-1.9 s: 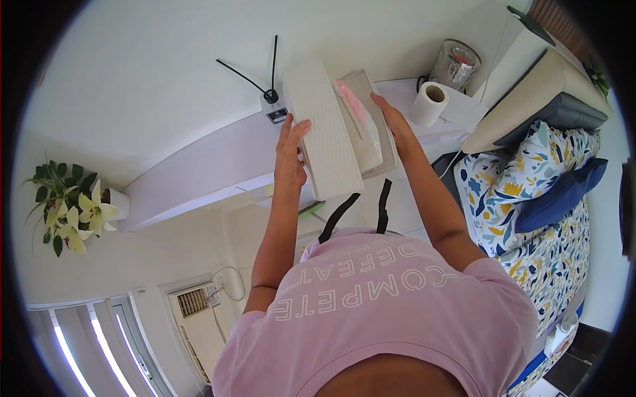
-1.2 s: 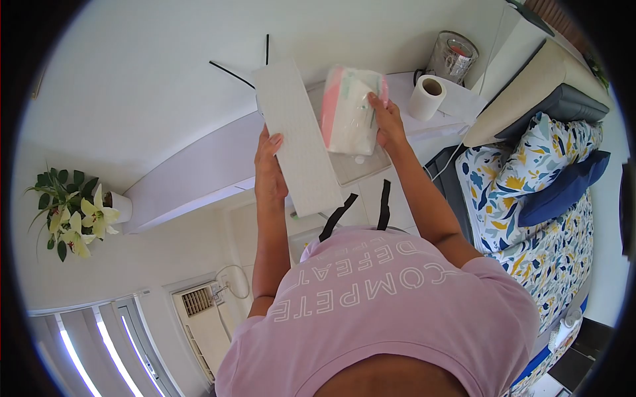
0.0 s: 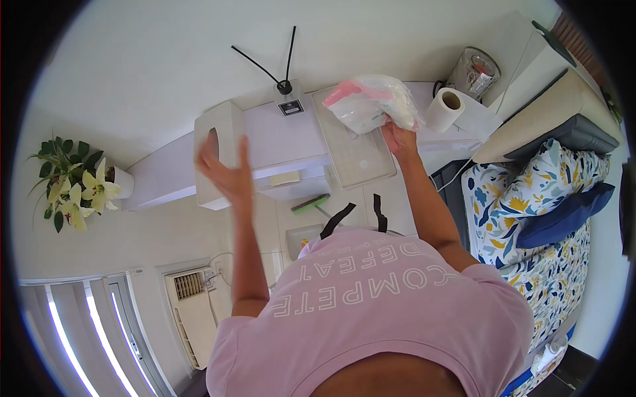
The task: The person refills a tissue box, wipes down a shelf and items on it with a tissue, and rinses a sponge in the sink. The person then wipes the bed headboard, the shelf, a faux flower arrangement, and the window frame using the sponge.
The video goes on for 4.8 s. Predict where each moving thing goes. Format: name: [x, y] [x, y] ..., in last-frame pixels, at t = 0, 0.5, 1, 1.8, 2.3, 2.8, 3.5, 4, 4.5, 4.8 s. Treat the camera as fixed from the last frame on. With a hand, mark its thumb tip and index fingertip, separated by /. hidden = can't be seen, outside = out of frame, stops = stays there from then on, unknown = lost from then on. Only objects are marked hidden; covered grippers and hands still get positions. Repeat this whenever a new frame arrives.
white tissue box cover: [221, 153] [221, 153] [221, 153] [221, 153] [221, 153] [212, 158] [368, 98] [375, 114] [369, 121] [370, 121]
pink and white tissue pack: [372, 103] [368, 99] [349, 131] [368, 135] [368, 131] [359, 147] stops
tissue box base tray: [356, 144] [360, 155] [361, 140] [341, 163] stops
crumpled white tissue: hidden hidden [386, 107] [372, 110] [479, 91] [422, 135] [422, 144] [418, 123] [417, 138] [418, 138]
left hand: [254, 144]/[217, 140] [323, 160]/[324, 149] [299, 128]/[307, 118] [341, 124]/[339, 120] [339, 130]/[333, 121] [233, 164]/[207, 152] [373, 137]/[383, 99] [361, 88]/[366, 89] [376, 106]/[387, 102] [374, 108]/[384, 103]
right hand: [389, 109]/[390, 95] [385, 118]/[384, 112] [353, 153]/[344, 134] [381, 108]/[387, 100] [479, 74]/[476, 62] [407, 107]/[413, 105] [405, 132]/[395, 99] [399, 120]/[388, 96] [400, 136]/[392, 109] [401, 136]/[403, 111]

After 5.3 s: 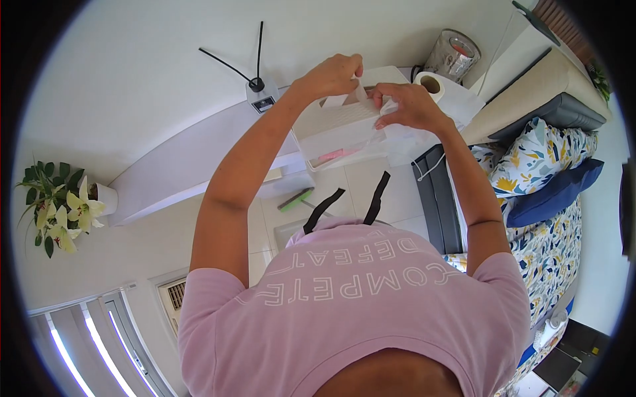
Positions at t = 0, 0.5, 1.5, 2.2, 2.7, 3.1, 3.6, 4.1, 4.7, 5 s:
white tissue box cover: [348, 117] [346, 122] [338, 95] [339, 97] [342, 97] [341, 96] [339, 100] [348, 105] [348, 105] [343, 100]
tissue box base tray: [330, 164] [326, 153] [318, 135] [322, 134] hidden hidden hidden hidden hidden hidden
crumpled white tissue: [397, 129] [393, 134] [380, 105] [381, 105] [380, 109] [375, 110] [373, 108] [385, 103] [415, 109] [406, 136]
left hand: [355, 86]/[354, 77] [347, 87]/[346, 77] [359, 150]/[347, 122] [354, 154]/[344, 134] [350, 154]/[343, 134] [297, 122]/[289, 118] [299, 121]/[288, 128] [333, 83]/[319, 78] [307, 93]/[289, 82] [289, 106]/[292, 117]
right hand: [380, 125]/[384, 104] [383, 134]/[380, 114] [368, 111]/[367, 87] [368, 111]/[369, 89] [368, 116]/[369, 95] [365, 115]/[357, 92] [365, 120]/[354, 98] [353, 92]/[356, 76] [389, 81]/[397, 81] [404, 96]/[412, 108]

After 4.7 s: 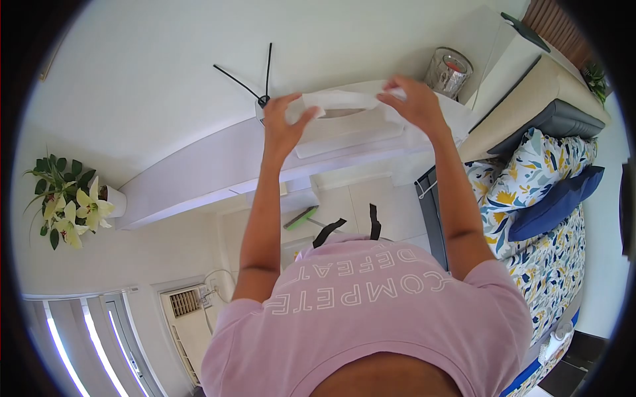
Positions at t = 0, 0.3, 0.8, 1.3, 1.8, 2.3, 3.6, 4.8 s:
white tissue box cover: [348, 120] [344, 117] [344, 119] [347, 133] [356, 135] [331, 187] [312, 217] [197, 158]
crumpled white tissue: [409, 124] [402, 151] [394, 149] [400, 165] [405, 167] [408, 195] [380, 196] [315, 110]
left hand: [310, 111]/[295, 100] [294, 122]/[297, 133] [293, 125]/[300, 142] [295, 145]/[302, 155] [310, 153]/[310, 157] [283, 213]/[281, 194] [260, 242]/[249, 218] [159, 177]/[162, 181]
right hand: [385, 99]/[393, 98] [399, 113]/[408, 125] [399, 117]/[404, 123] [405, 126]/[406, 127] [409, 128]/[416, 127] [396, 162]/[397, 152] [363, 184]/[355, 158] [313, 129]/[308, 114]

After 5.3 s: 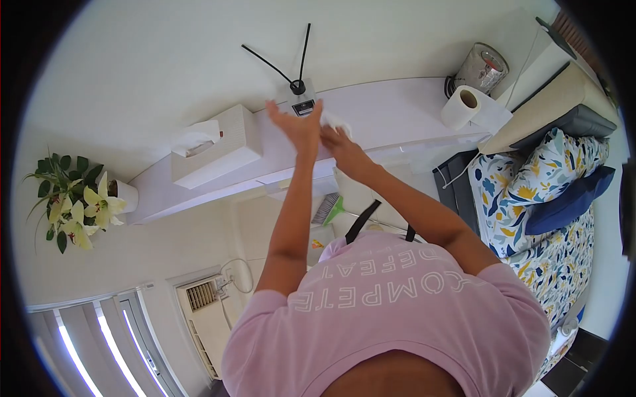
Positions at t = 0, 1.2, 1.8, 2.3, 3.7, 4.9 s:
white tissue box cover: [216, 148] [216, 148] [207, 149] [211, 142] [265, 122] [265, 122]
crumpled white tissue: [336, 124] [390, 108] [333, 104] [306, 110] [193, 148] [405, 117]
reed diffuser bottle: [301, 99] [295, 108] [295, 111] [295, 111] [188, 154] [187, 153]
left hand: [317, 103]/[266, 102] [314, 112]/[277, 108] [246, 147]/[220, 141] [178, 161]/[170, 163] [227, 221]/[209, 219] [470, 118]/[473, 79]
right hand: [340, 145]/[327, 131] [399, 133]/[381, 120] [343, 125]/[325, 115] [295, 129]/[304, 97] [192, 168]/[191, 138] [422, 143]/[413, 130]

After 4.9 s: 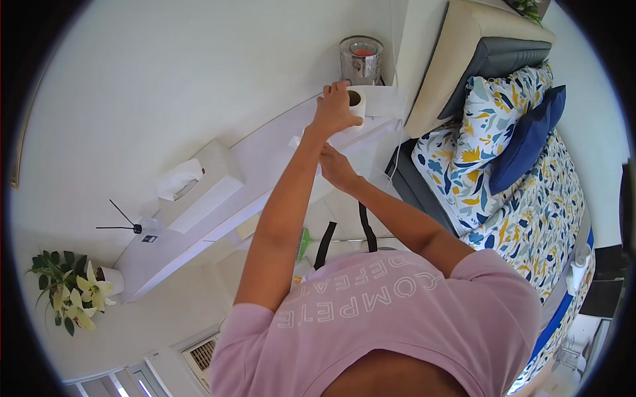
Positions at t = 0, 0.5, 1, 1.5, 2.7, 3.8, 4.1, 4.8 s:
crumpled white tissue: [297, 143] [326, 105] [337, 119] [290, 155] [165, 243] [136, 250] [133, 239] hidden
toilet paper roll: [353, 105] [274, 114] [247, 161] [243, 146] hidden [226, 147] stops
left hand: [355, 115]/[343, 78] [290, 122]/[288, 100] [253, 169]/[252, 145] [254, 137]/[223, 133] [201, 371]/[188, 371] [103, 290]/[103, 286] [98, 284]/[99, 278] [84, 281]/[86, 276]
right hand: [322, 159]/[309, 152] [326, 129]/[320, 118] [332, 147]/[334, 129] [306, 177]/[297, 164] [176, 252]/[167, 249] [140, 264]/[137, 256] [134, 252]/[133, 242] [118, 280]/[115, 271]

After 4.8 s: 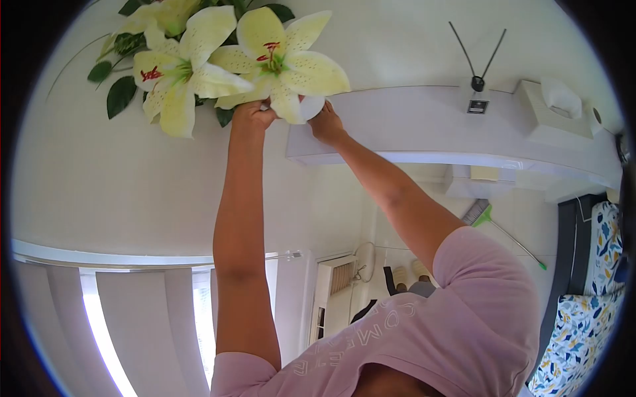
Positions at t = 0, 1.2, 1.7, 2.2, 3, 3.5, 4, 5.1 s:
crumpled white tissue: hidden [377, 135] [502, 96] [471, 93] [458, 93] [506, 134] [373, 98] [584, 158]
reed diffuser bottle: [478, 97] [478, 97] [478, 97] [472, 96] [459, 93] stops
faux lilies in white pot: [221, 65] [240, 83] [243, 78] stops
left hand: [264, 76]/[270, 75] [281, 102]/[286, 97] [322, 151]/[316, 154] [366, 181]/[348, 170] [465, 111]/[451, 77] [455, 115]/[437, 74] [377, 216]/[367, 201] [491, 267]/[487, 249]
right hand: [312, 119]/[313, 106] [398, 154]/[378, 140] [499, 110]/[496, 97] [456, 105]/[485, 99] [476, 101]/[471, 92] [512, 156]/[507, 139] [375, 116]/[372, 110] [585, 175]/[584, 160]

